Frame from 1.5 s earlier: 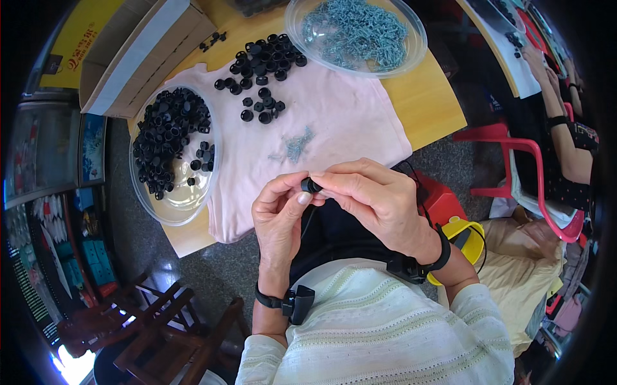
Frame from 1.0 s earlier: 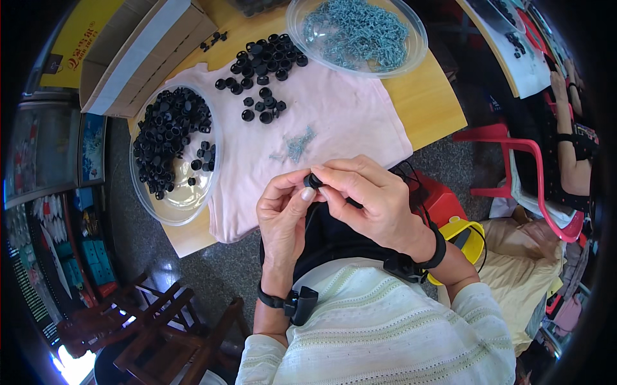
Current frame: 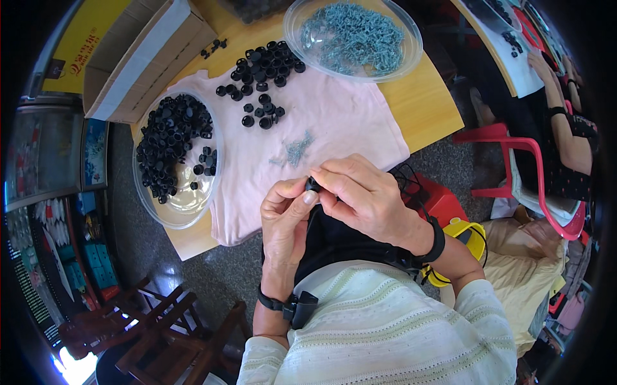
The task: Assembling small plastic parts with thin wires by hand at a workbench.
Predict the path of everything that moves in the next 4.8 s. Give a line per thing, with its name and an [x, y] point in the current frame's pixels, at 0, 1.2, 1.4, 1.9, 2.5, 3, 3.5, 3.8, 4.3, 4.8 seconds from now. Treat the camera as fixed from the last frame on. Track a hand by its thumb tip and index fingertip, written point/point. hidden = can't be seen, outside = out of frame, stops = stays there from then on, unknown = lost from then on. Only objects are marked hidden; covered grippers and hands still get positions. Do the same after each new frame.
small black plastic insert: [275, 118] [275, 118] [276, 124] [304, 199] [328, 170] [312, 166] [295, 171] [295, 171] [315, 156] [331, 157]
small metal spring: hidden hidden hidden hidden hidden hidden [284, 163] [289, 165] [286, 161] [301, 162]
left hand: [309, 197]/[300, 186] [282, 131]/[274, 120] [280, 135]/[271, 125] [306, 198]/[303, 193] [268, 163]/[267, 154] [268, 170]/[266, 162] [280, 172]/[276, 162] [281, 165]/[282, 158] [277, 166]/[282, 156] [295, 172]/[293, 161]
right hand: [325, 193]/[319, 170] outside outside [320, 204]/[316, 193] [337, 175]/[330, 163] [324, 170]/[317, 161] [309, 174]/[302, 162] [308, 178]/[301, 163] [323, 166]/[321, 152] [342, 166]/[336, 153]

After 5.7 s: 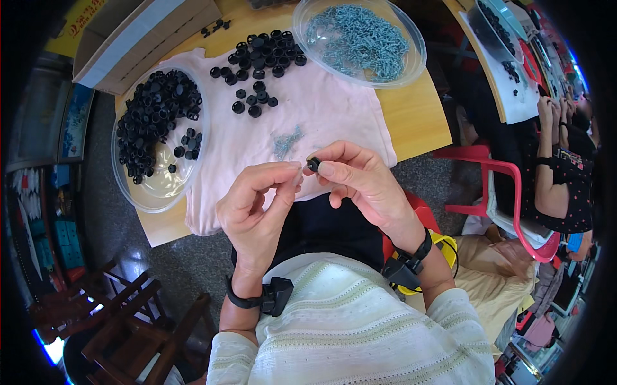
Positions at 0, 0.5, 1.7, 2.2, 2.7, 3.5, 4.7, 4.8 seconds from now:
small black plastic insert: [313, 165] [317, 170] [321, 155] [314, 196] [321, 208] [291, 203] [294, 189] [294, 189]
round black plastic cap: [255, 111] [255, 111] [259, 116] [292, 187] [300, 196] [274, 201] [288, 194] [288, 193]
small metal spring: [303, 168] [312, 172] [310, 158] [304, 200] [310, 213] [282, 201] hidden hidden
left hand: [293, 180]/[287, 172] [302, 185]/[306, 173] [263, 128]/[250, 116] [294, 198]/[290, 171] [299, 207]/[289, 182] [265, 207]/[264, 183] [286, 203]/[276, 182] [286, 203]/[276, 183]
right hand: [329, 166]/[315, 158] [330, 174]/[316, 163] [326, 166]/[322, 152] [323, 206]/[313, 184] [329, 218]/[322, 194] [300, 217]/[307, 202] [312, 197]/[303, 180] [312, 197]/[302, 180]

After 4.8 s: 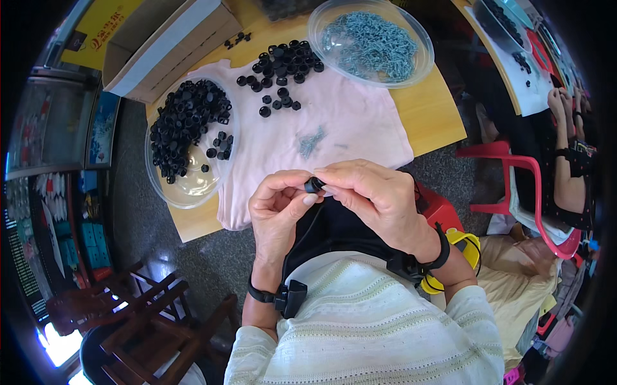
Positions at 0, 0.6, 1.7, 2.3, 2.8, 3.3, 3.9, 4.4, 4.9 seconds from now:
small black plastic insert: [318, 183] [320, 182] [325, 169] [317, 156] [322, 168] hidden hidden hidden hidden
round black plastic cap: [312, 186] [314, 183] [321, 172] [315, 158] [319, 169] hidden hidden hidden hidden
small black plastic insert: [296, 106] [296, 106] [296, 106] [296, 106] [296, 106] [294, 108] [304, 116] [317, 175] [361, 147]
left hand: [311, 197]/[301, 178] [313, 194]/[304, 177] [322, 185]/[313, 175] [310, 170]/[303, 164] [316, 177]/[311, 170] [291, 124]/[290, 108] [303, 125]/[301, 120] [303, 174]/[304, 156] [300, 155]/[297, 146]
right hand: [334, 190]/[325, 174] [333, 188]/[326, 172] [334, 182]/[334, 159] [328, 168]/[328, 147] [330, 176]/[328, 162] outside [331, 49]/[329, 34] [328, 184]/[322, 167] [362, 160]/[360, 148]

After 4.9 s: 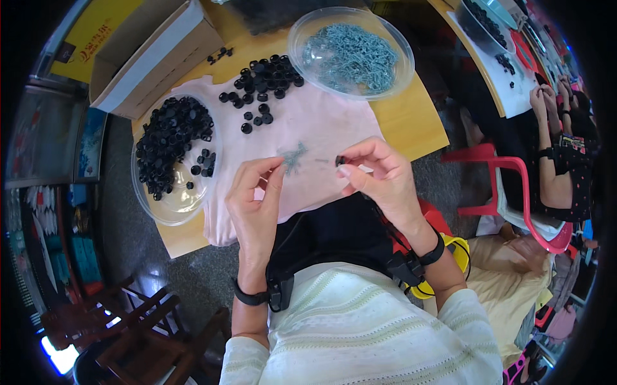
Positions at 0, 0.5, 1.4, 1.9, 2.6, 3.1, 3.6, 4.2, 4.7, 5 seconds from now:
small black plastic insert: [340, 161] [351, 159] [328, 193] [324, 198] [324, 195] [323, 193] [314, 184] [310, 169] [323, 148] [329, 159]
round black plastic cap: [247, 128] [247, 128] [247, 128] [247, 128] [247, 128] [247, 128] [247, 128] [247, 128] [248, 131] [265, 153]
small metal spring: hidden hidden [309, 199] [317, 202] [317, 200] [319, 196] [308, 186] [304, 171] [314, 152] [326, 161]
left hand: [281, 171]/[278, 161] [316, 169]/[321, 158] [304, 206]/[297, 198] [309, 209]/[301, 201] [308, 209]/[303, 202] [311, 203]/[311, 198] [300, 187]/[298, 182] [297, 173]/[294, 167] [254, 142]/[244, 125] [266, 164]/[260, 146]
right hand: [342, 173]/[340, 161] [362, 163]/[349, 155] [345, 191]/[328, 186] [340, 193]/[324, 194] [340, 189]/[326, 195] [337, 190]/[326, 195] [324, 191]/[321, 176] [319, 177]/[317, 161] [335, 155]/[322, 146] [342, 161]/[327, 158]

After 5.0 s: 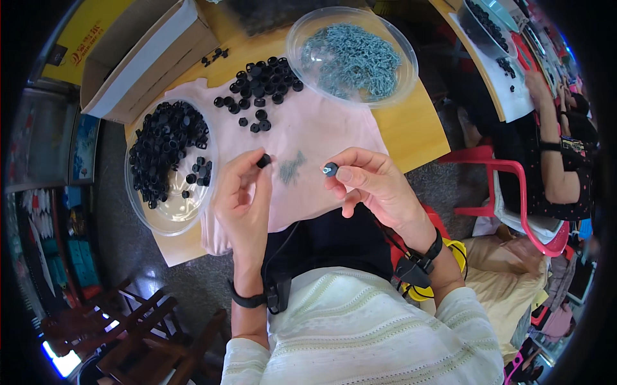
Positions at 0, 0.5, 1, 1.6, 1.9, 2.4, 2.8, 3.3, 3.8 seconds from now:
small black plastic insert: [331, 169] [317, 207] [318, 203] [322, 191] [319, 200] [309, 209] [309, 207] [307, 205] [310, 200]
round black plastic cap: [263, 161] [305, 215] [309, 208] [305, 199] [298, 202] [293, 206] [299, 206] [300, 205] [298, 201]
small metal spring: [327, 170] [312, 208] [314, 204] [316, 194] [310, 201] [301, 208] hidden hidden hidden
left hand: [264, 172]/[258, 154] [308, 218]/[303, 201] [313, 215]/[308, 200] [304, 208]/[294, 190] [300, 212]/[289, 193] [290, 217]/[278, 198] [293, 216]/[284, 197] [295, 214]/[285, 196] [292, 210]/[285, 193]
right hand: [344, 172]/[328, 167] [328, 214]/[318, 198] [332, 206]/[320, 191] [333, 198]/[325, 183] [328, 208]/[323, 191] [319, 217]/[316, 200] [319, 216]/[318, 199] [319, 213]/[316, 198] [320, 208]/[317, 191]

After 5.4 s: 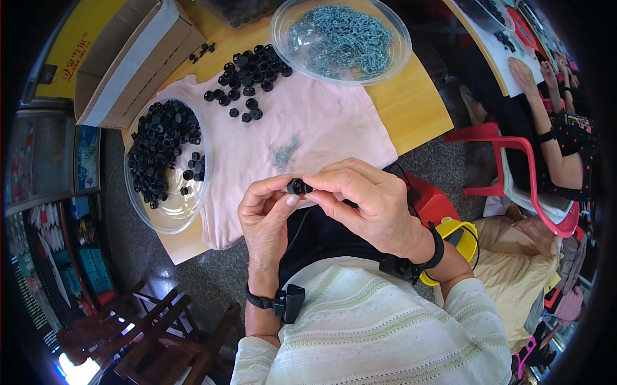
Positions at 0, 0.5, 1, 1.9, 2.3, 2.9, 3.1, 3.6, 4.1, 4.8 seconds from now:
small black plastic insert: [306, 187] [305, 186] [308, 181] [307, 174] [306, 173] [305, 172] [303, 174] [260, 122] hidden hidden
round black plastic cap: [296, 187] [296, 187] [302, 183] [303, 177] [301, 175] [301, 174] [300, 175] [257, 122] hidden hidden
small black plastic insert: [246, 117] [246, 117] [246, 117] [246, 117] [246, 117] [246, 117] [246, 117] [246, 117] [246, 117] [269, 142]
left hand: [293, 197]/[282, 179] [292, 197]/[283, 179] [301, 195]/[289, 177] [303, 191]/[293, 175] [304, 190]/[295, 177] [302, 188]/[293, 177] [302, 187]/[293, 178] [261, 132]/[247, 121] [217, 36]/[212, 28] [266, 151]/[260, 139]
right hand: [318, 195]/[318, 181] [318, 195]/[316, 180] [321, 190]/[317, 174] [321, 181]/[312, 163] [321, 180]/[311, 161] [319, 181]/[308, 160] [316, 181]/[305, 162] [308, 174]/[306, 140] [336, 146]/[333, 130] [318, 163]/[312, 149]

